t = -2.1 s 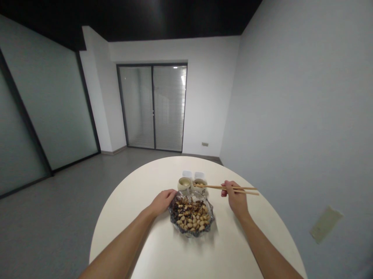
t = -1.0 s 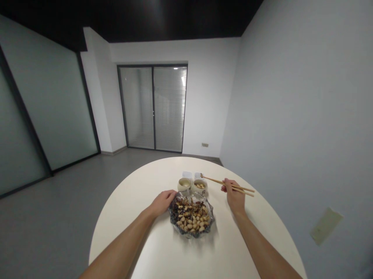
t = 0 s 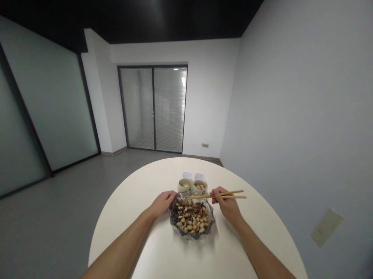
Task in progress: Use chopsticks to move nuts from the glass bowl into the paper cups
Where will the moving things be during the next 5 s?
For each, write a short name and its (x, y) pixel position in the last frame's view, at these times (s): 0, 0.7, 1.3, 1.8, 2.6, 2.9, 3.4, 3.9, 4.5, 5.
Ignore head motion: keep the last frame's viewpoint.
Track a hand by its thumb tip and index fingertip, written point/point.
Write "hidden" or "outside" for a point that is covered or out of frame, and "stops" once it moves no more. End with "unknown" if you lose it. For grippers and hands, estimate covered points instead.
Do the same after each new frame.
pair of wooden chopsticks: (216, 196) (209, 201) (214, 196) (217, 194) (219, 193) (220, 191) (223, 189) (226, 188) (226, 187) (221, 193)
small dark nut: hidden hidden (184, 196) (185, 194) (188, 192) (189, 188) (194, 183) (199, 178) hidden hidden
right hand: (213, 189)/(211, 196) (204, 197)/(204, 204) (211, 190)/(209, 196) (215, 188)/(212, 193) (217, 187)/(214, 192) (219, 186)/(215, 191) (222, 184)/(218, 188) (224, 183)/(221, 186) (224, 183)/(221, 185) (219, 186)/(214, 192)

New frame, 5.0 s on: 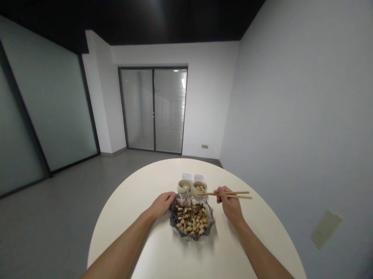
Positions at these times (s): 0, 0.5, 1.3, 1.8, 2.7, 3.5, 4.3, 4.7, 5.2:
pair of wooden chopsticks: (221, 195) (213, 199) (209, 200) (214, 197) (219, 194) (225, 188) (226, 188) (220, 196) (213, 201)
small dark nut: hidden hidden hidden (184, 198) (187, 192) (201, 177) hidden hidden hidden
right hand: (219, 187)/(214, 193) (209, 193)/(209, 202) (206, 195)/(205, 204) (210, 191)/(208, 199) (218, 187)/(213, 193) (224, 183)/(219, 185) (225, 183)/(220, 185) (223, 186)/(215, 196) (214, 190)/(209, 201)

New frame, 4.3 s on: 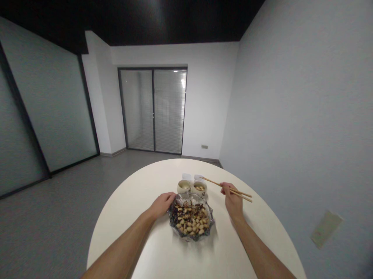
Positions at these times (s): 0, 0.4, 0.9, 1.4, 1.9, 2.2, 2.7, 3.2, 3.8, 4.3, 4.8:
pair of wooden chopsticks: (226, 188) (220, 196) (213, 201) (211, 202) (215, 197) (218, 195) (223, 192) (223, 191) (229, 190) (225, 191) (224, 196)
pale nut: hidden hidden hidden (183, 217) (186, 210) (188, 202) (193, 195) (193, 195) (200, 186) hidden hidden
right hand: (225, 183)/(220, 185) (223, 186)/(215, 196) (214, 189)/(209, 201) (212, 190)/(208, 201) (218, 186)/(213, 195) (223, 185)/(216, 193) (229, 182)/(222, 189) (229, 182)/(222, 190) (230, 182)/(224, 187) (221, 187)/(217, 191) (226, 187)/(219, 196)

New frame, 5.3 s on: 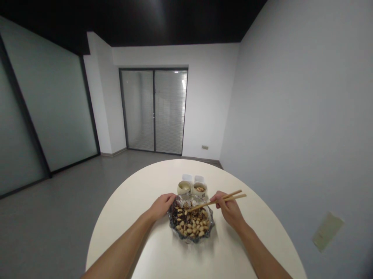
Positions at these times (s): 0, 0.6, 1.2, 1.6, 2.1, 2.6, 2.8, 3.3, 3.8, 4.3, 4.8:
pair of wooden chopsticks: (216, 201) (218, 200) (224, 196) (227, 193) (233, 191) (229, 192) (228, 192) (229, 192) (226, 196) (214, 201) (213, 202)
pale nut: (186, 212) (188, 209) (191, 200) (194, 194) (199, 186) (201, 188) hidden hidden hidden hidden hidden
right hand: (216, 193)/(210, 203) (218, 192)/(212, 201) (227, 187)/(220, 194) (231, 185)/(224, 191) (237, 183)/(228, 188) (230, 184)/(222, 188) (228, 185)/(221, 189) (230, 184)/(223, 189) (229, 186)/(221, 195) (213, 193)/(208, 202) (212, 193)/(208, 202)

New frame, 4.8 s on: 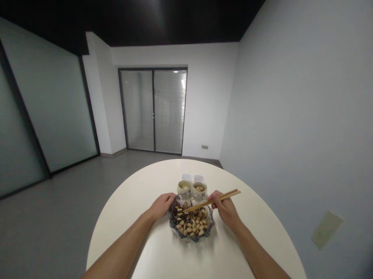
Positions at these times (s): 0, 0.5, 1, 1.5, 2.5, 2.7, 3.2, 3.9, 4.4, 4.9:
pair of wooden chopsticks: (213, 201) (220, 196) (227, 191) (230, 191) (228, 191) (228, 191) (220, 198) (208, 204) (203, 207) (206, 207)
pale nut: (186, 212) (191, 200) (196, 191) (200, 187) hidden hidden hidden hidden hidden hidden
right hand: (211, 193)/(207, 201) (222, 187)/(216, 195) (230, 184)/(222, 190) (231, 183)/(223, 188) (229, 184)/(223, 189) (230, 184)/(223, 189) (216, 191)/(212, 199) (204, 201)/(203, 206) (199, 207)/(199, 211) (201, 204)/(201, 210)

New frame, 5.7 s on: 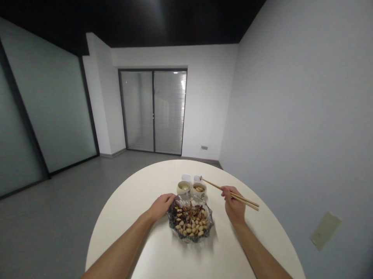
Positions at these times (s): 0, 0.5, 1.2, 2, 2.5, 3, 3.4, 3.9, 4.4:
pair of wooden chopsticks: (229, 193) (224, 191) (221, 190) (220, 196) (209, 201) (207, 203) (207, 203) (211, 202) (220, 195)
small brown nut: hidden hidden hidden hidden hidden hidden hidden (184, 204) (188, 197)
right hand: (225, 187)/(221, 189) (221, 187)/(218, 189) (218, 187)/(215, 189) (217, 190)/(213, 196) (208, 195)/(206, 203) (205, 198)/(204, 205) (207, 197)/(205, 205) (207, 197)/(206, 204) (219, 188)/(213, 194)

